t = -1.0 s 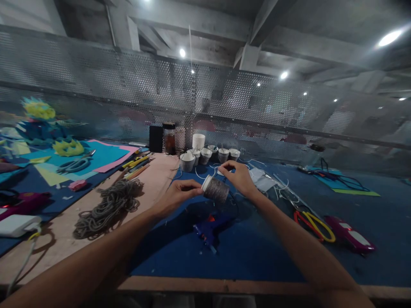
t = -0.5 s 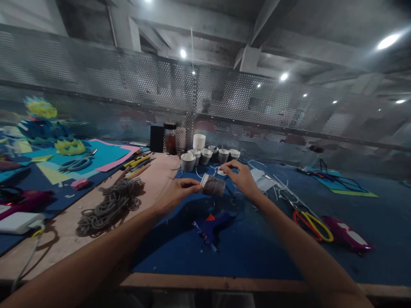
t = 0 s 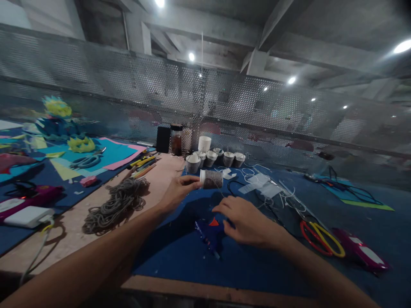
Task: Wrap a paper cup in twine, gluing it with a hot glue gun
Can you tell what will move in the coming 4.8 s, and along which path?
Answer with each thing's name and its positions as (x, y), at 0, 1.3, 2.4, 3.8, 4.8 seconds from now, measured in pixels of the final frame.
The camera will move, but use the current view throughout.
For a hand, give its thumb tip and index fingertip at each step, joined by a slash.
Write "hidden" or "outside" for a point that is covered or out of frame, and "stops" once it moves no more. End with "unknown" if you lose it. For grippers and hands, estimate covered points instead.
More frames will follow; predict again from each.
twine-wrapped paper cup: (211, 180) (221, 189) (211, 180) (219, 184) (212, 181)
blue hot glue gun: (211, 233) (248, 184) (238, 183) (240, 190) (234, 196)
left hand: (203, 184)/(203, 182) (212, 195)/(211, 194) (216, 191)/(217, 182) (207, 186)/(207, 175) (206, 187)/(205, 188)
right hand: (225, 221)/(213, 212) (232, 192)/(236, 186) (222, 186)/(224, 187) (227, 200)/(232, 189) (228, 203)/(228, 204)

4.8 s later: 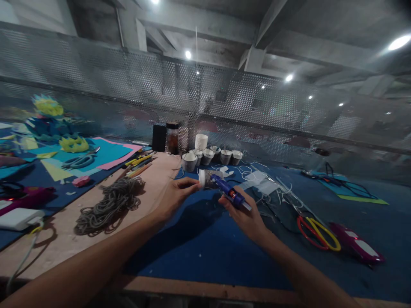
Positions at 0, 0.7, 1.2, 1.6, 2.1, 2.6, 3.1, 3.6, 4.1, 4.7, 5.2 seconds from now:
blue hot glue gun: (230, 192) (230, 191) (230, 190) (229, 191) (227, 195) (223, 198) (222, 198) (223, 199) (211, 223) (209, 234) (209, 234)
left hand: (202, 185)/(201, 186) (205, 188)/(204, 189) (205, 188)/(204, 190) (203, 187)/(203, 188) (202, 185)/(201, 186) (199, 182)/(200, 183) (198, 182)/(198, 183) (199, 182)/(200, 183) (193, 176)/(193, 178) (196, 181)/(196, 183) (198, 181)/(198, 183)
right hand: (224, 200)/(224, 201) (222, 199)/(229, 209) (222, 198)/(228, 208) (221, 198)/(226, 207) (220, 200)/(223, 206) (216, 204)/(224, 211) (216, 205)/(223, 210) (216, 205)/(222, 210) (218, 231)/(213, 217) (217, 202)/(219, 198) (217, 188)/(215, 190)

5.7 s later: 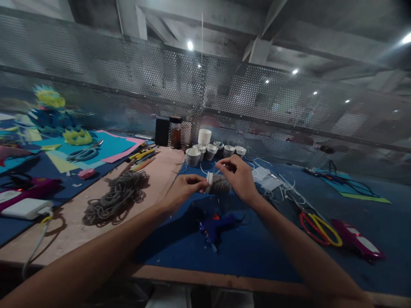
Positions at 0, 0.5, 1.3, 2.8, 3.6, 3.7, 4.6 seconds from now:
twine-wrapped paper cup: (218, 184) (220, 187) (222, 192) (224, 186) (218, 175) (218, 175) (219, 182)
left hand: (210, 184)/(209, 186) (211, 185)/(209, 188) (214, 191)/(212, 193) (212, 190)/(211, 192) (206, 180)/(206, 182) stops
right hand: (219, 165)/(218, 166) (225, 163)/(224, 166) (224, 166)/(223, 167) (223, 170)/(223, 172) (223, 177)/(221, 174) (222, 179)/(222, 169) (221, 174)/(222, 175)

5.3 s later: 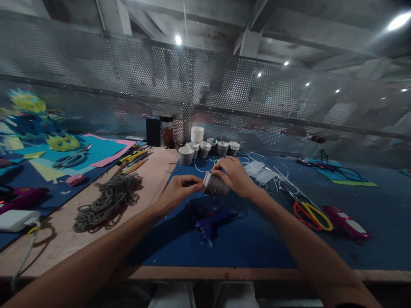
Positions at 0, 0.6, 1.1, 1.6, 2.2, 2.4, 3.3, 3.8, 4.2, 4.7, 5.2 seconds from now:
twine-wrapped paper cup: (216, 185) (215, 182) (215, 184) (215, 187) (216, 187) (215, 186) (202, 170) (206, 169) (216, 178) (215, 182) (208, 174)
blue hot glue gun: (209, 223) (209, 223) (209, 223) (209, 223) (209, 223) (209, 223) (206, 224) (226, 187) (241, 175) (238, 177) (236, 181)
left hand: (205, 186)/(205, 186) (204, 184)/(204, 184) (203, 184)/(204, 184) (204, 186)/(205, 186) (204, 186)/(205, 187) (204, 185)/(205, 185) (194, 173)/(192, 170) (197, 177)/(196, 175) (205, 184)/(204, 182) (201, 180)/(203, 181) (204, 182)/(202, 182)
right hand: (213, 171)/(213, 173) (217, 168)/(212, 171) (215, 172)/(215, 174) (217, 172)/(216, 173) (217, 171)/(216, 172) (216, 170)/(215, 172) (219, 226)/(206, 211) (223, 198)/(221, 194) (231, 183)/(233, 177) (228, 189)/(231, 182) (228, 189)/(226, 186)

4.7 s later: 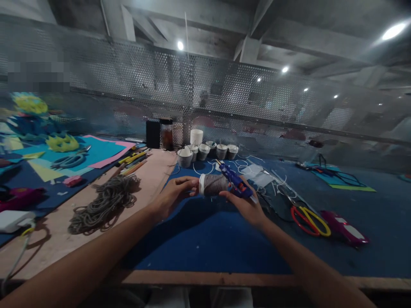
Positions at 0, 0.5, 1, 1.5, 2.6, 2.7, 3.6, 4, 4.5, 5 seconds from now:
twine-wrapped paper cup: (213, 185) (206, 177) (206, 176) (206, 176) (206, 177) (206, 177) (203, 177) (202, 177) (202, 177) (204, 180)
blue hot glue gun: (234, 181) (233, 184) (227, 187) (227, 188) (223, 192) (223, 192) (220, 196) (219, 196) (219, 196) (223, 193)
left hand: (198, 182)/(201, 184) (201, 185)/(200, 185) (202, 188)/(201, 189) (200, 187)/(201, 189) (200, 184)/(198, 184) (199, 183)/(199, 183) (195, 179)/(194, 181) (194, 179)/(194, 180) (192, 178)/(192, 178) (195, 181)/(195, 182)
right hand: (225, 192)/(228, 185) (225, 192)/(223, 189) (220, 196)/(220, 196) (219, 198)/(224, 201) (216, 201)/(225, 207) (215, 202)/(224, 207) (214, 204)/(223, 208) (213, 205)/(224, 209) (214, 205)/(225, 209) (215, 202)/(221, 205)

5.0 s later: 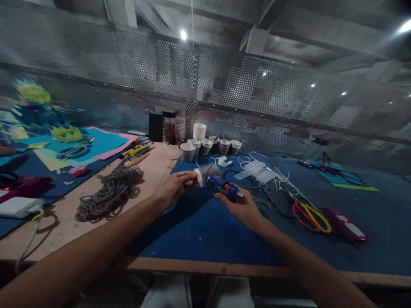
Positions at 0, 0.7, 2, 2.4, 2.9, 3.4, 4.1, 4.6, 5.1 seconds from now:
twine-wrapped paper cup: (207, 175) (204, 168) (212, 181) (213, 183) (215, 184) (216, 187) stops
blue hot glue gun: (226, 187) (207, 215) (211, 216) stops
left hand: (198, 175)/(198, 176) (194, 170)/(193, 170) (202, 180)/(202, 182) (203, 182)/(203, 183) (205, 184)/(204, 184) (205, 185)/(204, 186) (205, 188)/(204, 187) (207, 192)/(206, 191) (205, 189)/(204, 188)
right hand: (218, 195)/(224, 199) (219, 221)/(208, 206) (211, 168)/(210, 168) (208, 167)/(207, 167) (213, 166)/(213, 166) (216, 166)/(215, 167) (216, 170)/(215, 170) (215, 169)/(214, 170) (218, 170)/(218, 172)

